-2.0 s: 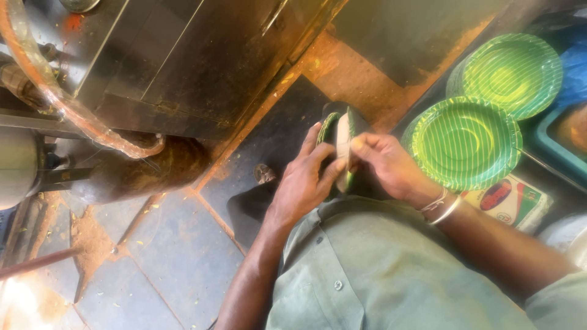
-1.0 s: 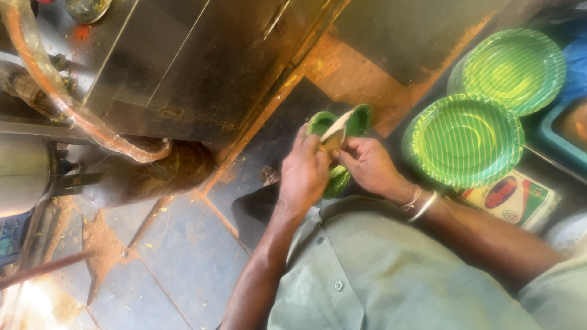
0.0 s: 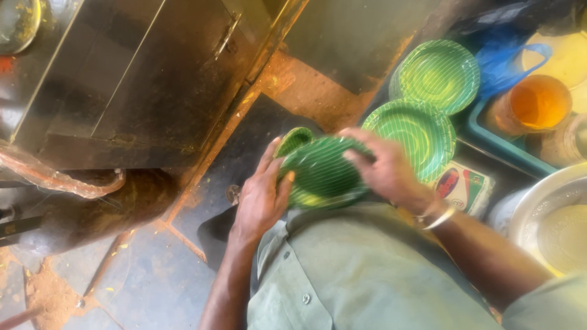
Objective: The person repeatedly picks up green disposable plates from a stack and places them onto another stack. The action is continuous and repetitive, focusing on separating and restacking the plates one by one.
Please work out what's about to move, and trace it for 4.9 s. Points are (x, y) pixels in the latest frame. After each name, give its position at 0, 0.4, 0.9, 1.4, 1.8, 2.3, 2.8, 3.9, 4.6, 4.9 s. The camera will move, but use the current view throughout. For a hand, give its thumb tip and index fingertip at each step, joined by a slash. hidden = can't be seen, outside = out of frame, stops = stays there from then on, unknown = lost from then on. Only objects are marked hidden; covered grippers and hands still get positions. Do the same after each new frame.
thin bunch of green disposable plates: (298, 160) (295, 168) (287, 166) (284, 166) (285, 167) (281, 177) (288, 165) (289, 164) (282, 163) (281, 165)
green disposable plate: (326, 171) (396, 141) (409, 143) (409, 143) (409, 143) hidden hidden hidden hidden hidden
green disposable plate: hidden hidden (300, 165) (300, 157) (303, 148) (397, 140) (405, 137) hidden hidden hidden
green disposable plate: hidden hidden hidden hidden hidden (285, 156) (309, 169) (398, 135) stops
left hand: (286, 176)/(285, 156) (290, 184)/(282, 141) (288, 176)/(283, 146) (291, 167)/(290, 156) (290, 173)/(282, 154) (257, 163)/(251, 151) (273, 166)/(273, 148) (299, 182)/(279, 139) (299, 177)/(285, 156) (299, 174)/(285, 160)
right hand: (342, 152)/(339, 128) (402, 118)/(408, 100) (307, 167)/(302, 171) (301, 173)/(295, 170) (300, 167)/(292, 170) (416, 162)/(405, 158) (356, 189)/(365, 145) (303, 172)/(300, 174) (304, 155)/(301, 165) (301, 161)/(294, 167)

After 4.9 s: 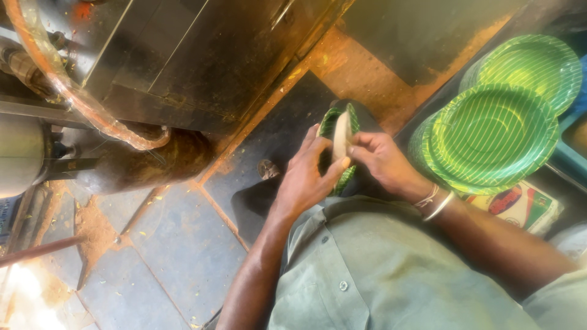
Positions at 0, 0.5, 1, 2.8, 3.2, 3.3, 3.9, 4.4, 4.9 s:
thin bunch of green disposable plates: (330, 148) (332, 146) (322, 153) (338, 151) (340, 147) (340, 147) (353, 152) stops
green disposable plate: (345, 145) (348, 139) (546, 87) hidden hidden hidden hidden hidden hidden
green disposable plate: hidden hidden (336, 142) (498, 140) (498, 140) (498, 140) hidden hidden hidden
green disposable plate: hidden hidden hidden (348, 151) (462, 72) outside (489, 137) stops
left hand: (348, 161)/(334, 145) (330, 150)/(322, 142) (296, 145)/(294, 143) (334, 151)/(336, 123) (327, 150)/(326, 121) (330, 146)/(325, 118) (368, 181)/(357, 128) (370, 180)/(352, 128) (355, 164)/(350, 128)
right hand: (348, 148)/(339, 153) (336, 161)/(331, 161) (571, 137)/(564, 129) (357, 150)/(345, 152) (478, 131)/(470, 123) (555, 129)/(554, 118) (353, 152)/(346, 159) (353, 154)/(342, 163) (353, 153)/(341, 156)

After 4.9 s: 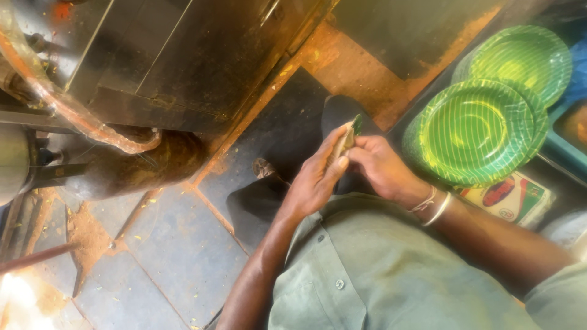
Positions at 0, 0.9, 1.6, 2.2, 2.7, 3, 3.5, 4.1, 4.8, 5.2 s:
thin bunch of green disposable plates: (345, 148) (397, 120) (499, 152) (468, 143) (459, 147) (479, 136) (465, 153) (474, 142) stops
thick bunch of green disposable plates: (520, 66) (520, 66) (520, 66) (520, 66) (520, 66) (520, 66) (520, 66) (520, 66) (540, 47) (435, 46)
left hand: (346, 161)/(339, 126) (336, 114)/(336, 93) (435, 133)/(412, 91) (442, 141)/(424, 101) (436, 146)/(420, 103) (445, 149)/(421, 102) (442, 154)/(434, 104) (444, 157)/(437, 110) (446, 150)/(431, 105) (413, 115)/(376, 58)
right hand: (343, 150)/(332, 154) (382, 175)/(385, 171) (519, 137)/outside (483, 128)/(509, 102) (467, 132)/(496, 104) (502, 97)/(515, 91) (476, 115)/(503, 87) (461, 98)/(495, 89) (520, 75)/(542, 67) (476, 76)/(501, 83)

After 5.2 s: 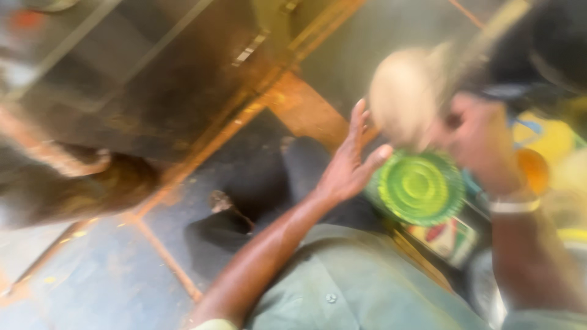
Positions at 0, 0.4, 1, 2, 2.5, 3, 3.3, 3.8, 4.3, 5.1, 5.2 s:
thick bunch of green disposable plates: (405, 99) (311, 178) (326, 182) (322, 175) (327, 178) (332, 181) (320, 178) (322, 172) (318, 169) (337, 168) (335, 168)
green disposable plate: hidden hidden hidden hidden hidden hidden (333, 173) (472, 111) (427, 161) hidden hidden
green disposable plate: hidden hidden hidden hidden hidden hidden (311, 170) (306, 156) (335, 173) (426, 163) (426, 163)
left hand: (387, 151)/(356, 102) (329, 183)/(299, 136) (339, 199)/(324, 150) (327, 178)/(324, 159) (331, 178)/(321, 159) (333, 183)/(329, 163) (299, 167)/(295, 145) (289, 166)/(286, 159) (303, 171)/(303, 161) (336, 201)/(334, 144) (337, 197)/(330, 142)
right hand: (431, 126)/(447, 133) (320, 204)/(315, 196) (337, 182)/(334, 188) (323, 178)/(317, 179) (330, 174)/(325, 181) (326, 175)/(320, 182) (340, 167)/(331, 173) (495, 148)/(486, 153) (367, 170)/(377, 149) (348, 173)/(345, 168) (334, 178)/(329, 177)

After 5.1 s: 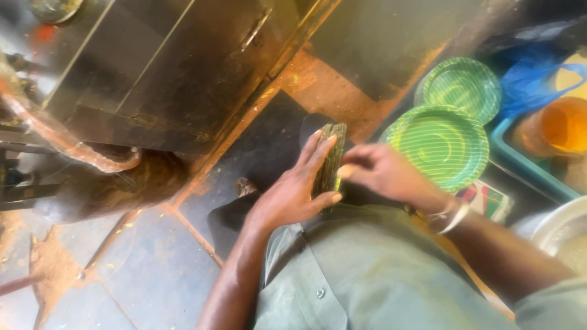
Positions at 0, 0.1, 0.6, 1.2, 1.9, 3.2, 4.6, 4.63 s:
thick bunch of green disposable plates: (330, 165) (327, 165) (317, 161) (322, 162) (324, 162) (315, 158) stops
green disposable plate: hidden hidden (337, 159) (435, 131) (431, 149) (431, 149) hidden hidden
green disposable plate: hidden hidden hidden hidden hidden (329, 150) (442, 142) (442, 142)
left hand: (334, 198)/(329, 137) (335, 194)/(325, 136) (319, 173)/(326, 149) (330, 177)/(329, 138) (333, 188)/(328, 130) (326, 167)/(318, 144) (309, 171)/(308, 149) (310, 170)/(308, 147)
right hand: (348, 166)/(347, 160) (335, 172)/(331, 170) (346, 157)/(340, 158) (433, 159)/(427, 155) (346, 174)/(344, 166) (336, 162)/(331, 165) (364, 144)/(364, 122) (369, 138)/(370, 119)

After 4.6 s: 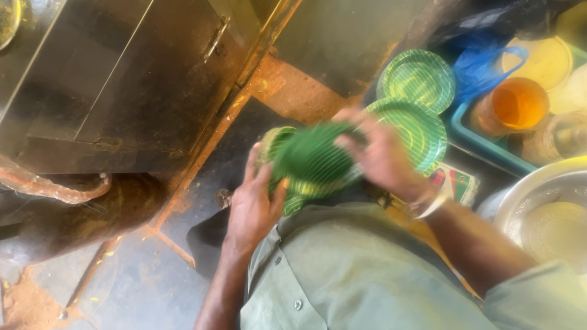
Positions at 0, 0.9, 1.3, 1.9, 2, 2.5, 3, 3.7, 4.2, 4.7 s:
thick bunch of green disposable plates: (288, 167) (288, 168) (280, 163) (276, 165) (275, 166) (276, 167) (278, 166) (271, 168) (277, 169) (286, 165)
green disposable plate: (319, 154) (396, 144) (396, 144) (396, 144) (396, 144) (396, 144) (396, 144) hidden hidden hidden
green disposable plate: hidden (302, 164) (298, 159) (296, 155) (295, 152) (297, 152) (298, 150) (359, 118) (399, 138) hidden
green disposable plate: hidden hidden hidden hidden hidden hidden hidden (282, 154) (297, 160) (408, 128)
left hand: (281, 178)/(277, 155) (295, 183)/(276, 139) (295, 178)/(289, 163) (294, 171)/(284, 161) (290, 167)/(283, 161) (289, 164)/(282, 165) (290, 172)/(284, 167) (256, 166)/(244, 154) (264, 172)/(261, 167) (272, 179)/(258, 142)
right hand: (333, 140)/(332, 120) (306, 172)/(304, 175) (304, 165)/(302, 172) (301, 177)/(293, 173) (299, 186)/(291, 176) (295, 190)/(287, 173) (300, 177)/(289, 169) (376, 157)/(373, 158) (345, 168)/(358, 138) (431, 101)/(439, 75)

